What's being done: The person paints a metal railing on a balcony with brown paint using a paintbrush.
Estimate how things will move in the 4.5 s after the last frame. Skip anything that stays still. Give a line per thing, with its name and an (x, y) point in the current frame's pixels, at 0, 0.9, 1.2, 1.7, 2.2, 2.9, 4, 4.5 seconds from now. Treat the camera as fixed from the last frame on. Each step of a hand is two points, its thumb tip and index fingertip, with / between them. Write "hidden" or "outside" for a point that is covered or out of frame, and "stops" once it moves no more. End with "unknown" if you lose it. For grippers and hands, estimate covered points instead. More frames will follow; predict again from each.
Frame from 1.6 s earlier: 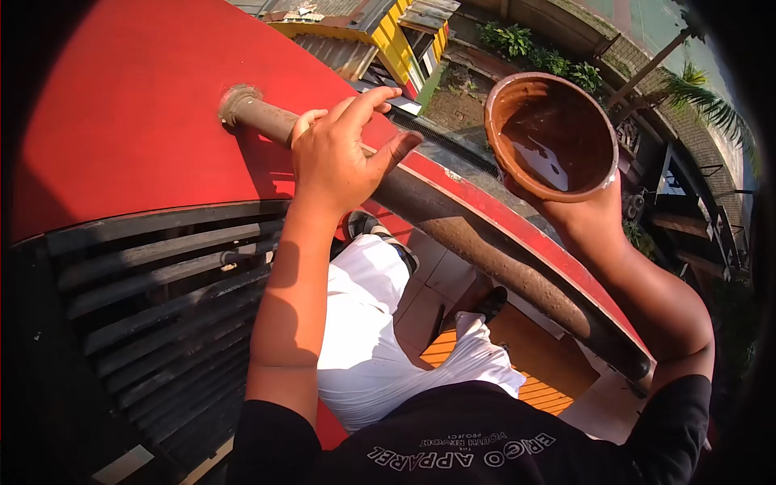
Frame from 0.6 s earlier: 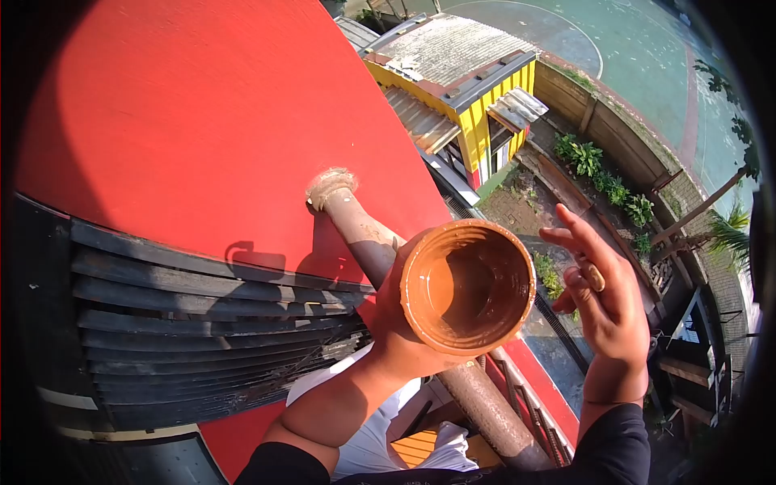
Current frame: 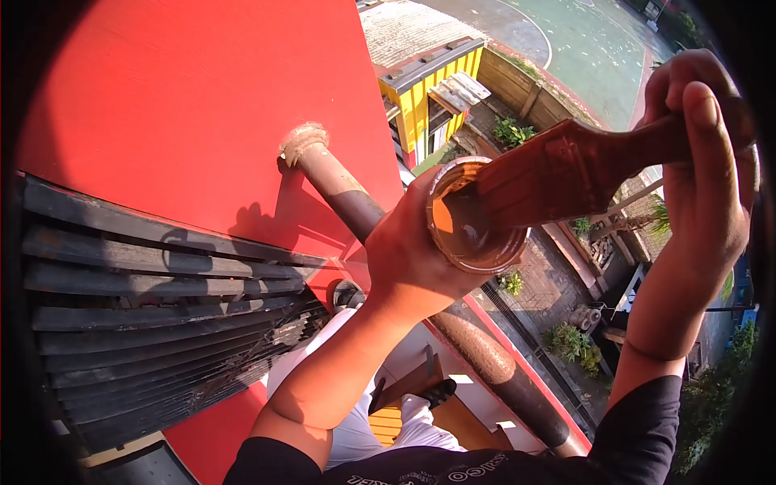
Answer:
brown paint cup: (473, 218) (477, 218) (479, 216) (475, 214) (478, 214) (419, 225) (293, 270) (303, 275)
wooden-handled paintbrush: (600, 164) (536, 149) (543, 154) (595, 198) (604, 205) (579, 165) (380, 128) (386, 121)
left hand: (511, 246)/(460, 164) (510, 251)/(454, 173) (508, 253)/(452, 173) (506, 251)/(457, 171) (511, 250)/(467, 175) (472, 282)/(414, 188) (312, 328)/(245, 232) (330, 341)/(266, 235)
right hand: (701, 109)/(669, 92) (508, 116)/(537, 126) (525, 95)/(547, 106) (667, 141)/(645, 138) (639, 192)/(650, 179) (608, 160)/(599, 144) (396, 113)/(405, 119) (399, 105)/(411, 103)

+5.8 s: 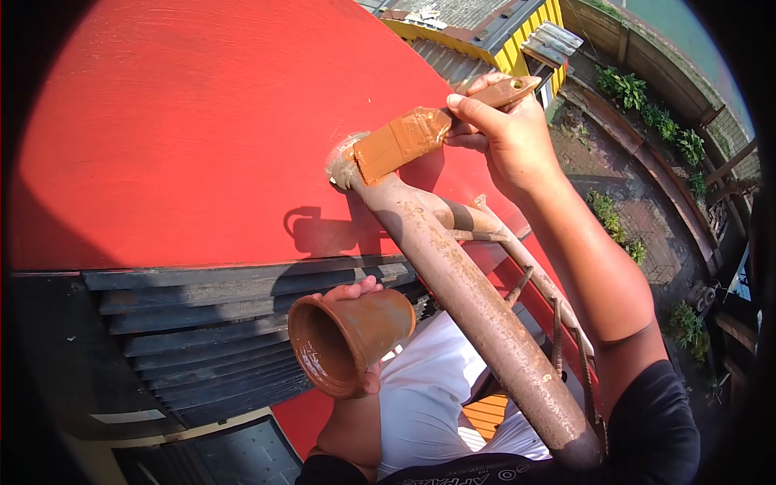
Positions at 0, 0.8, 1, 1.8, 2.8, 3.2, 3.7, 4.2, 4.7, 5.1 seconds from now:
brown paint cup: (349, 339) (344, 342) (342, 344) (348, 347) (346, 394) (363, 396) (349, 394) (362, 403) (336, 429) (349, 432)
wooden-handled paintbrush: (439, 124) (465, 106) (333, 124) (324, 143) (263, 223) (314, 155) (413, 103) (299, 270) (286, 278) (276, 260)
left hand: (376, 403)/(307, 290) (387, 394)/(320, 290) (386, 398)/(352, 292) (392, 385)/(341, 315) (379, 430)/(319, 358) (394, 426)/(331, 358) (382, 425)/(318, 361) (390, 439)/(335, 364) (357, 462)/(311, 398) (372, 463)/(323, 398)
right hand: (455, 99)/(469, 94) (485, 82)/(502, 77) (322, 92)/(333, 71) (306, 123)/(315, 103) (255, 214)/(248, 211) (292, 143)/(294, 118) (401, 77)/(413, 68) (299, 267)/(285, 264) (283, 273)/(276, 271) (270, 256)/(264, 252)

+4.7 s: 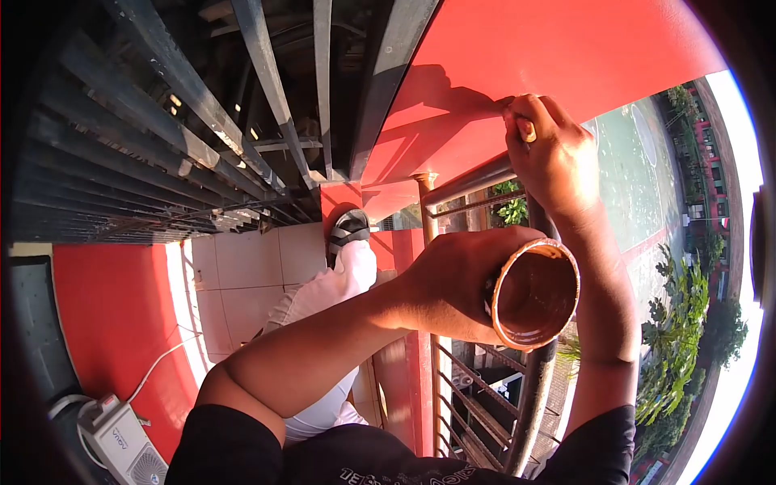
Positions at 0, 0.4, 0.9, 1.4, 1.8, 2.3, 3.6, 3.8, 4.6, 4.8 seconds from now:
brown paint cup: (532, 293) (532, 301) (518, 277) (511, 233) (528, 196) (538, 194) (516, 194) (512, 194) (509, 189) (516, 191)
wooden-handled paintbrush: (524, 126) (547, 118) (597, 141) (572, 145) (547, 158) (542, 151) (565, 162) (543, 166) (557, 170) (564, 166)
left hand: (530, 339)/(552, 248) (525, 344)/(549, 253) (513, 322)/(531, 232) (511, 287)/(526, 199) (526, 254)/(531, 170) (539, 253)/(543, 150) unknown
right hand: (519, 118)/(524, 113) (544, 109)/(556, 109) (611, 137)/(616, 139) (590, 143)/(594, 144) (562, 159)/(560, 160) (555, 154)/(550, 156) (568, 169)/(571, 169) (547, 169)/(549, 169) (560, 174)/(561, 173) (567, 169)/(566, 168)

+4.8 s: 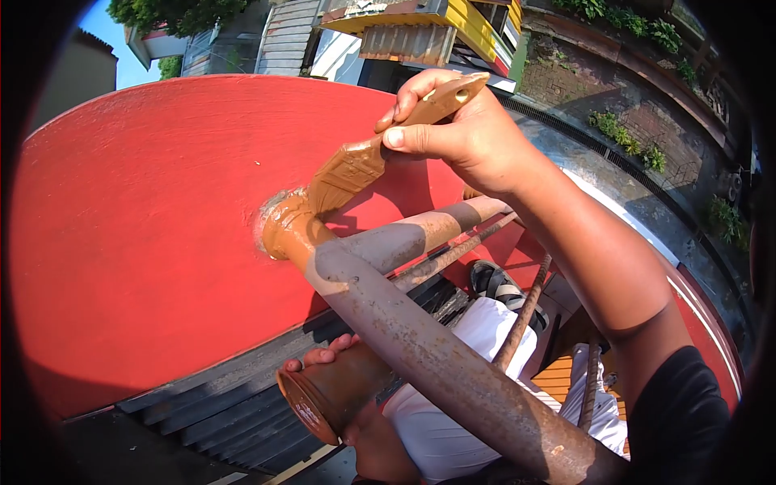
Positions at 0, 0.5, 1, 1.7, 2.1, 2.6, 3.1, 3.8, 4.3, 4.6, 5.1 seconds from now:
brown paint cup: (333, 390) (333, 393) (333, 391) (334, 382) (357, 383) (368, 368) (352, 366) (336, 369) (317, 383) (321, 375) (317, 355)
wooden-handled paintbrush: (382, 147) (391, 112) (414, 156) (478, 141) (210, 401) (265, 415) (241, 392) (255, 335) (316, 199) (478, 107) (496, 144)
left hand: (357, 453)/(288, 358) (355, 463)/(289, 363) (359, 458)/(291, 362) (366, 442)/(304, 339) (377, 417)/(349, 330) (418, 386)/(345, 336) (392, 388)/(327, 342) (368, 395)/(324, 342) (341, 401)/(308, 357) (345, 401)/(303, 332) (324, 391)/(294, 318)
right hand: (389, 138)/(399, 120) (415, 87)/(424, 59) (413, 122)/(435, 104) (481, 119)/(496, 99) (192, 401)/(143, 347) (281, 421)/(254, 414) (240, 392)/(211, 371) (218, 329)/(191, 283) (252, 150)/(257, 111) (484, 63)/(488, 49) (490, 128)/(503, 117)

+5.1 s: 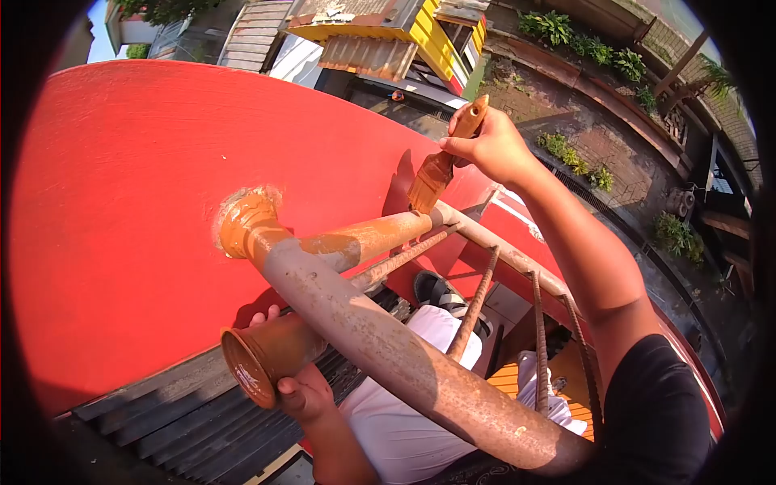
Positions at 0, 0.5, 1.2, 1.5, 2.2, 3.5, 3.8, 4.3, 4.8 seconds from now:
wooden-handled paintbrush: (446, 158) (438, 182) (460, 181) (437, 176) (452, 185) (421, 177) (398, 165) (404, 169) (386, 176)
right hand: (443, 143)/(455, 134) (440, 162)/(449, 155) (463, 161)/(470, 161) (441, 158)/(451, 151) (447, 180)/(454, 172) (411, 156)/(427, 147) (407, 129)/(421, 120) (414, 132)/(427, 129) (392, 138)/(396, 146)

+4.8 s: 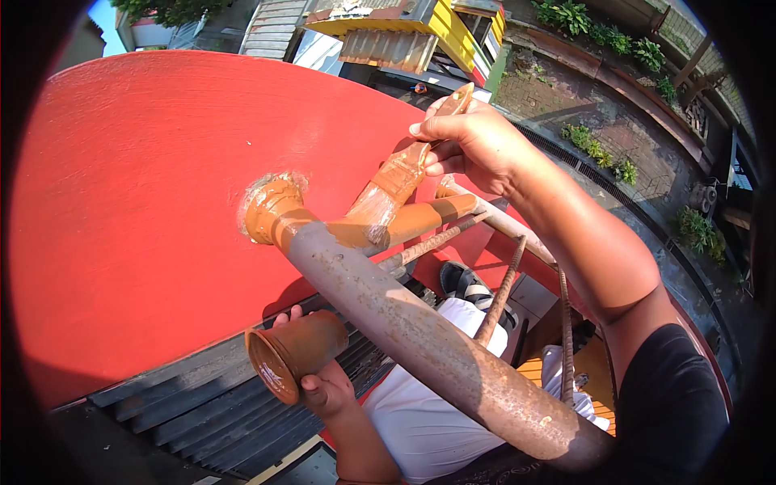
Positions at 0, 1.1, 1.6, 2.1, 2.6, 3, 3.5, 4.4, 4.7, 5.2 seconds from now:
wooden-handled paintbrush: (412, 160) (393, 155) (479, 169) (462, 156) (498, 169) (472, 173) (480, 173) (472, 168) (457, 168) (476, 170)
right hand: (417, 122)/(422, 130) (403, 113)/(407, 117) (482, 149)/(491, 146) (470, 134)/(477, 126) (496, 160)/(503, 157) (474, 170)/(477, 164) (481, 172)/(481, 165) (479, 170)/(481, 165) (463, 166)/(465, 160) (480, 171)/(482, 165)

